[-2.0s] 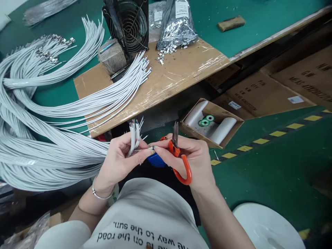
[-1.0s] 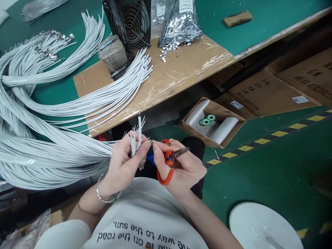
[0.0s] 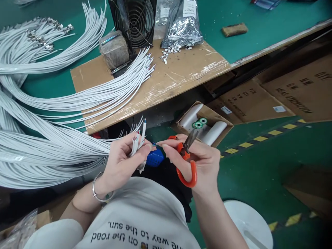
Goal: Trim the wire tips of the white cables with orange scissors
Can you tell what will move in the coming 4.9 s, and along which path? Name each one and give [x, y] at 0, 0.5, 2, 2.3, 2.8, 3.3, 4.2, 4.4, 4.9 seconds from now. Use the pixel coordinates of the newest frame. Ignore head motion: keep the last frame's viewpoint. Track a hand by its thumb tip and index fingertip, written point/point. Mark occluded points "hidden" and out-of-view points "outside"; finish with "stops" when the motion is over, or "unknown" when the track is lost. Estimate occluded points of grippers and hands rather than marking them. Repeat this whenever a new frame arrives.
orange-handled scissors: [184, 152] [182, 156] [181, 163] [181, 161] [225, 138] [172, 164] [171, 163] stops
bunch of white cables: [137, 144] [136, 145] [142, 153] [143, 155] [133, 148] [133, 145] [132, 145] stops
left hand: [152, 144]/[149, 153] [153, 148]/[149, 159] [152, 155]/[147, 165] [154, 157]/[151, 165] [156, 152]/[150, 160] [156, 147]/[155, 154] [155, 150]/[154, 157] [155, 150]/[154, 158] [153, 153]/[152, 159]
right hand: [161, 144]/[159, 144] [155, 151]/[155, 152] [161, 154]/[176, 170] [162, 156]/[185, 171] [189, 132]/[192, 143] [161, 155]/[176, 172] [164, 155]/[173, 170] [165, 155]/[172, 169] [165, 156]/[167, 167]

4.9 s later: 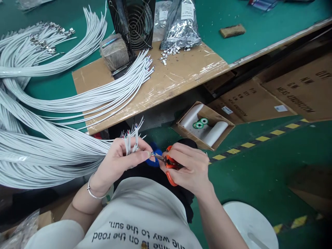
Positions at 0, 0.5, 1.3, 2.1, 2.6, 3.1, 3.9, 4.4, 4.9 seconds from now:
orange-handled scissors: [169, 163] [169, 163] [177, 155] [167, 163] [166, 162] [176, 155] [165, 162] [165, 160] [216, 143]
bunch of white cables: [131, 145] [131, 144] [125, 143] [127, 144] [127, 144] [123, 142] [124, 144] [127, 143] [121, 143]
left hand: [153, 152]/[152, 158] [153, 152]/[152, 158] [152, 145]/[152, 151] [154, 148]/[150, 155] [154, 148]/[150, 154] [152, 144]/[150, 150] [152, 149]/[147, 156] [153, 147]/[153, 152] [146, 145]/[146, 151]
right hand: [165, 155]/[167, 166] [162, 152]/[168, 166] [163, 143]/[173, 161] [161, 156]/[174, 169] [159, 154]/[169, 170] [161, 143]/[176, 161] [157, 157]/[173, 167] [161, 152]/[172, 167] [199, 121]/[204, 147]

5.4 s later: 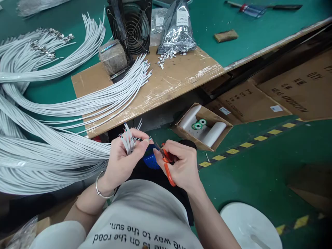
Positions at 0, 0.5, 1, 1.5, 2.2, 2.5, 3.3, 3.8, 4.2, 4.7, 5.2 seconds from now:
orange-handled scissors: [166, 159] [166, 160] [230, 143] [214, 146] [182, 140] [177, 142] [187, 142] [193, 147] [198, 152] [178, 156] [177, 153]
bunch of white cables: [128, 142] [128, 144] [112, 155] [130, 135] [139, 143] [134, 143] [127, 142] [131, 143] [130, 142] [139, 151] [139, 151]
left hand: [151, 138]/[150, 144] [152, 141]/[148, 147] [143, 145]/[143, 148] [148, 135]/[151, 137] [156, 150]/[144, 153] [148, 144]/[144, 148] [147, 141]/[142, 150] [149, 143]/[148, 148] [149, 143]/[146, 144] [155, 151]/[146, 156] [155, 151]/[149, 157]
right hand: [156, 151]/[170, 164] [161, 152]/[176, 166] [200, 124]/[208, 151] [200, 132]/[204, 151] [161, 136]/[163, 135] [150, 140]/[156, 143] [165, 135]/[167, 148] [170, 139]/[171, 150] [173, 143]/[174, 153] [158, 145]/[156, 153] [153, 146]/[154, 151]

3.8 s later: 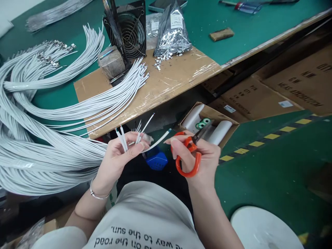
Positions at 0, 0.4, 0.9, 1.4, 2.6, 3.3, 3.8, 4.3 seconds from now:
orange-handled scissors: [190, 146] [195, 150] [175, 155] [174, 152] [178, 147] [188, 140] [169, 161] [169, 161]
bunch of white cables: [129, 142] [128, 142] [137, 151] [137, 150] [138, 140] [129, 145] [132, 147] [132, 147]
left hand: [146, 143]/[146, 147] [146, 142]/[144, 144] [153, 151]/[145, 155] [153, 151]/[147, 157] [148, 143]/[147, 148] [144, 143]/[149, 148] [149, 148]/[151, 153] [149, 146]/[153, 154]
right hand: [167, 139]/[168, 149] [170, 142]/[171, 152] [155, 145]/[153, 153] [150, 145]/[152, 150] [155, 144]/[156, 140] [170, 132]/[179, 152] [160, 156]/[179, 165] [159, 152]/[182, 167]

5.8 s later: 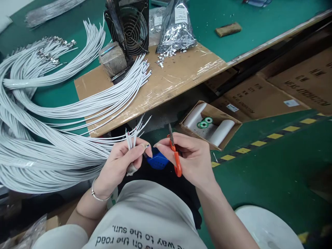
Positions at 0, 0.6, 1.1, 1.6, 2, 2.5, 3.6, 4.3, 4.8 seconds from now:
orange-handled scissors: [174, 150] [175, 154] [200, 148] [177, 147] [181, 148] [221, 152] [180, 162] [211, 148] [184, 159]
bunch of white cables: [131, 142] [137, 147] [139, 148] [145, 154] [148, 147] [141, 138] [145, 149] [148, 141] [149, 153]
left hand: [145, 143]/[150, 156] [152, 147]/[150, 159] [154, 151]/[152, 162] [158, 156]/[158, 164] [154, 150]/[156, 161] [149, 139]/[154, 141] [157, 147]/[157, 151] [154, 142]/[154, 143] [163, 153]/[157, 157]
right hand: [154, 144]/[158, 153] [154, 148]/[150, 151] [169, 140]/[164, 142] [147, 144]/[151, 148] [152, 144]/[166, 154] [188, 137]/[201, 154] [169, 154]/[192, 170] [183, 137]/[189, 151] [162, 148]/[163, 155]

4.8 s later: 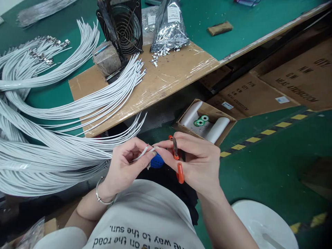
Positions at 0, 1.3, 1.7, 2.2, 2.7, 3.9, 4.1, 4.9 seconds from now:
orange-handled scissors: [176, 157] [181, 156] [198, 152] [188, 156] [197, 144] [170, 160] [205, 146] [170, 161]
bunch of white cables: [143, 152] [142, 148] [148, 149] [153, 153] [153, 154] [146, 154] [142, 160] [145, 154]
left hand: [157, 152]/[151, 156] [153, 149]/[158, 152] [152, 143]/[154, 146] [162, 152]/[158, 155] [161, 151]/[158, 157] [150, 145]/[156, 152] [147, 152]/[153, 158] [149, 149]/[149, 157]
right hand: [156, 147]/[156, 154] [157, 151]/[175, 161] [170, 145]/[186, 157] [162, 151]/[174, 161] [170, 136]/[174, 148] [163, 154]/[178, 169] [188, 135]/[197, 158] [161, 156]/[177, 165]

